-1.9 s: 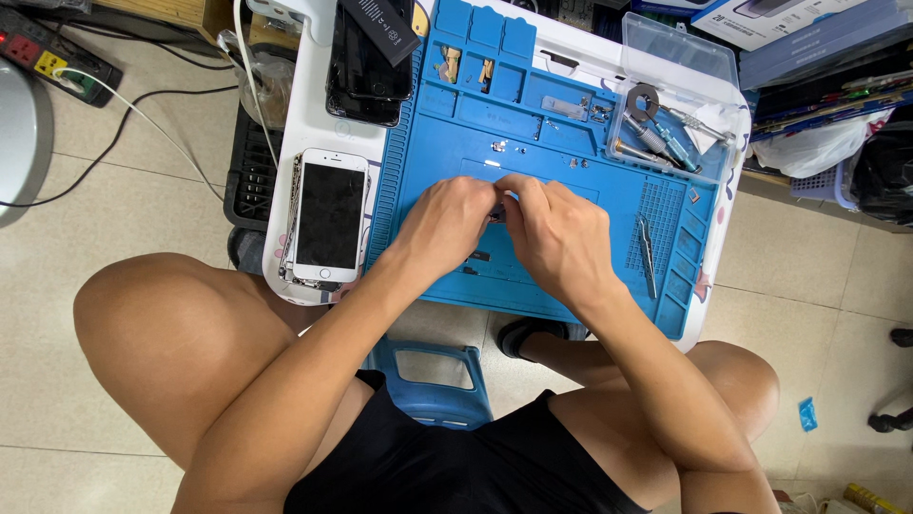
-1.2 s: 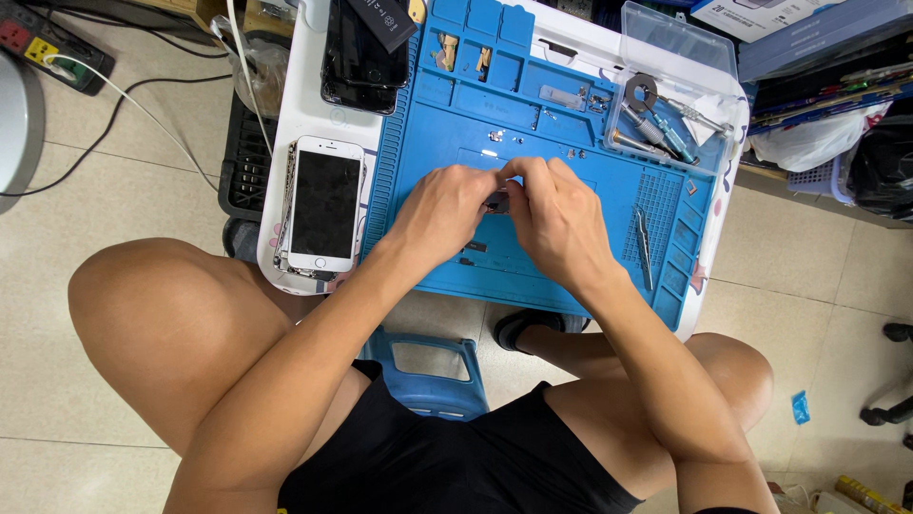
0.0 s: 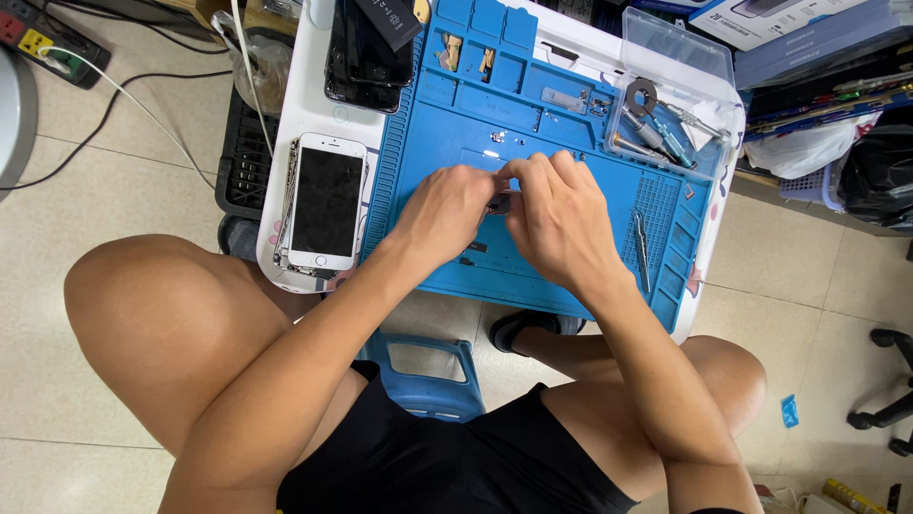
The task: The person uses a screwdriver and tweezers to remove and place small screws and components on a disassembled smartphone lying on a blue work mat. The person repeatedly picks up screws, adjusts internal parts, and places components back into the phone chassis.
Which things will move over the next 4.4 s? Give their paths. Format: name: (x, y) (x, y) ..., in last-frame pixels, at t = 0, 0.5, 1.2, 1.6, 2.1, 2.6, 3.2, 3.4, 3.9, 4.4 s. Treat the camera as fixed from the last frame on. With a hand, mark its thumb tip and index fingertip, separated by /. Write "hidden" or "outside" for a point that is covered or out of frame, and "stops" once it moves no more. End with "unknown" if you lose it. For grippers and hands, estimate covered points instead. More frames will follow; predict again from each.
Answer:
left hand: (477, 195)/(476, 209) (477, 194)/(480, 209) (479, 199)/(489, 203) (478, 198)/(487, 202) (480, 198)/(483, 207) (478, 198)/(491, 202) (475, 204)/(503, 192) (475, 206)/(504, 192) (474, 207)/(502, 190) (476, 216)/(503, 194)
right hand: (520, 190)/(508, 176) (517, 185)/(512, 181) (521, 195)/(512, 179) (519, 188)/(512, 173) (518, 192)/(512, 176) (511, 189)/(512, 176) (520, 196)/(524, 189) (512, 203)/(514, 200) (509, 202)/(513, 200) (508, 204)/(521, 207)

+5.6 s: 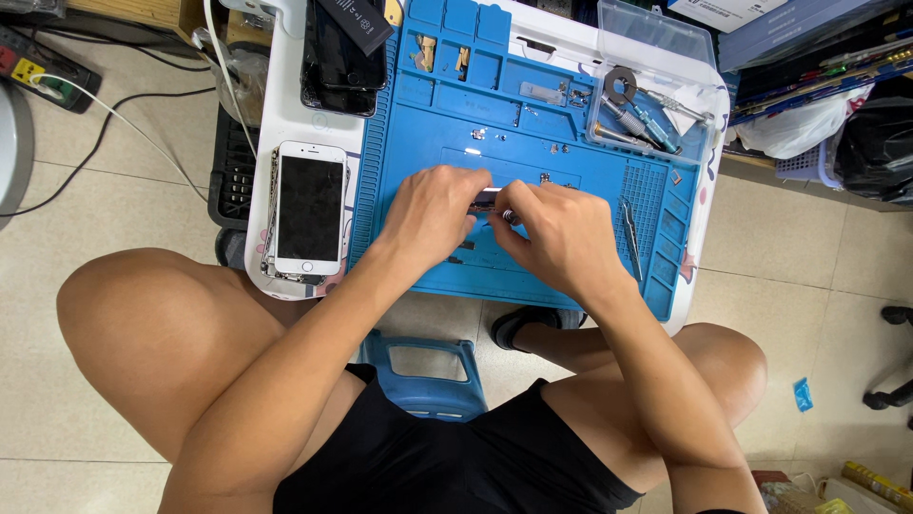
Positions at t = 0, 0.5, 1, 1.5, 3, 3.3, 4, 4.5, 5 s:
left hand: (462, 217)/(489, 182) (461, 216)/(487, 185) (469, 208)/(483, 194) (473, 208)/(479, 207) (474, 201)/(474, 210) (476, 197)/(475, 207) (476, 198)/(478, 205) (479, 204)/(483, 200) (472, 205)/(483, 194)
right hand: (498, 206)/(505, 213) (520, 186)/(527, 183) (508, 185)/(514, 187) (509, 188)/(514, 191) (511, 183)/(516, 188) (514, 180)/(501, 176) (516, 178)/(509, 182) (511, 182)/(496, 169) (519, 185)/(509, 185)

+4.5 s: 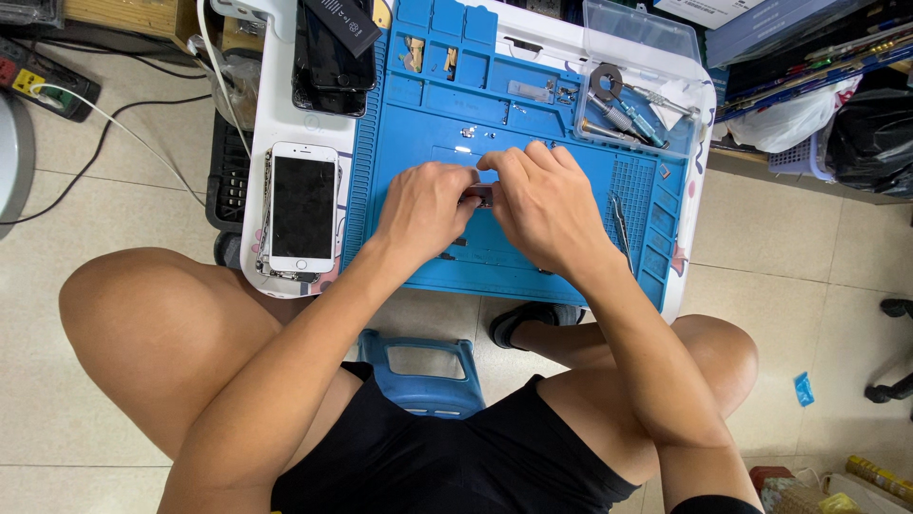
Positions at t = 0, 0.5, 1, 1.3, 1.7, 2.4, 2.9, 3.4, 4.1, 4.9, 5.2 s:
silver precision screwdriver: hidden hidden hidden hidden hidden hidden hidden hidden hidden (534, 216) (622, 209)
right hand: (498, 177)/(483, 165) (507, 180)/(497, 180) (507, 186)/(496, 182) (494, 178)/(496, 181) (504, 183)/(488, 175) (502, 182)/(492, 172) (502, 180)/(491, 175) (498, 182)/(498, 177) (494, 186)/(496, 178) (527, 215)/(538, 212) (613, 205)/(634, 218)

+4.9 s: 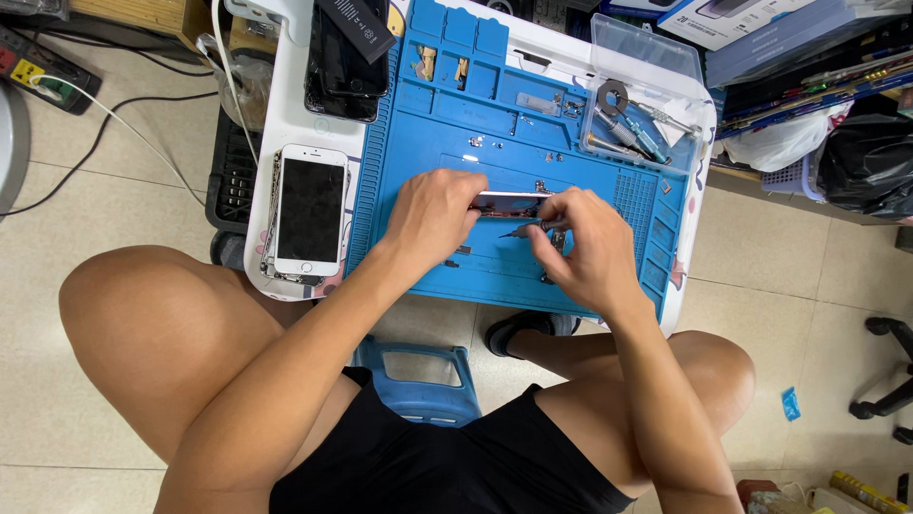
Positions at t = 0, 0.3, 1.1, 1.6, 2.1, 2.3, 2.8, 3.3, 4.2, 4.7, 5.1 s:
silver precision screwdriver: (542, 227) (627, 223) (682, 203) (683, 204) (673, 207) stops
curved metal tweezers: (622, 240) (622, 240) (622, 240) (622, 240) (625, 229) (562, 237) (512, 218) (511, 218) (561, 138) (557, 134) (610, 167)
right hand: (533, 225)/(544, 222) (618, 219)/(638, 232) (682, 203)/(684, 215) (687, 207)/(697, 209) (613, 229)/(617, 225) (548, 236)/(547, 227) (518, 219)/(514, 220) (516, 217)/(512, 220) (559, 133)/(554, 133) (553, 130)/(551, 128) (603, 159)/(593, 150)

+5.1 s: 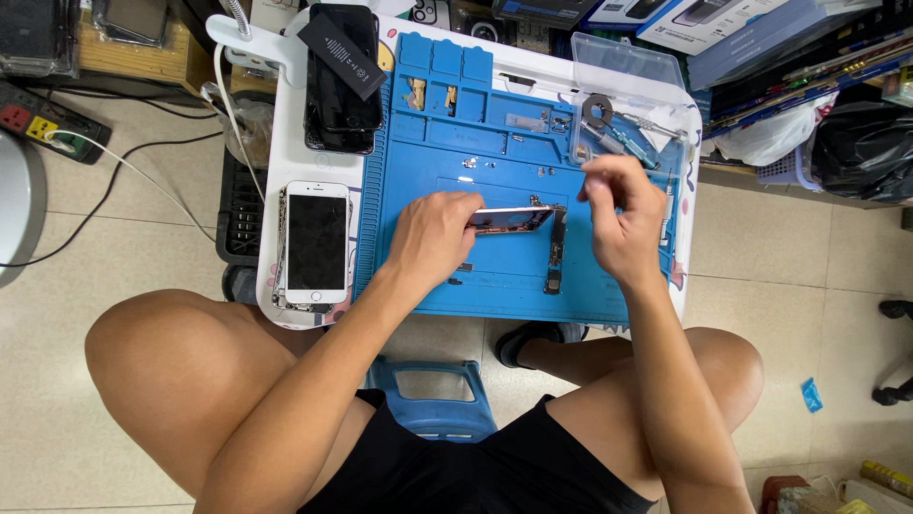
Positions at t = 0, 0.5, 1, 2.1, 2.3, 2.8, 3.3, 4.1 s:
curved metal tweezers: (599, 181) (590, 262) (545, 252) (529, 255) (521, 259) stops
left hand: (460, 228)/(481, 210) (462, 229)/(480, 212) (463, 223)/(472, 220) (475, 219)/(472, 225) stops
right hand: (592, 173)/(582, 166) (574, 251)/(572, 237) (520, 243)/(519, 244) (512, 250)/(511, 248) (499, 252)/(498, 249) stops

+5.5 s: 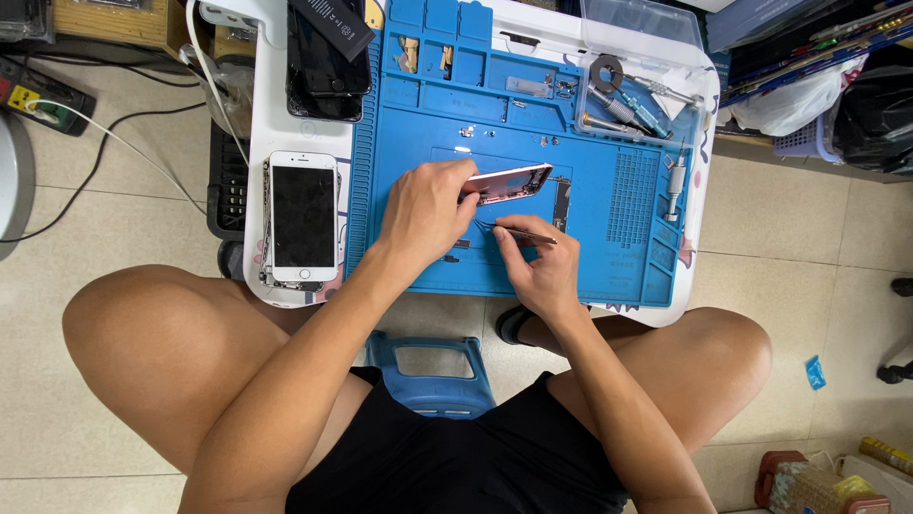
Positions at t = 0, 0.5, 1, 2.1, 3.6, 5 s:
curved metal tweezers: (519, 233) (588, 221) (598, 122) (556, 223) (605, 127) (637, 239)
right hand: (500, 228)/(497, 225) (552, 203)/(547, 198) (579, 113)/(574, 115) (529, 213)/(524, 212) (582, 121)/(579, 121) (625, 248)/(623, 227)

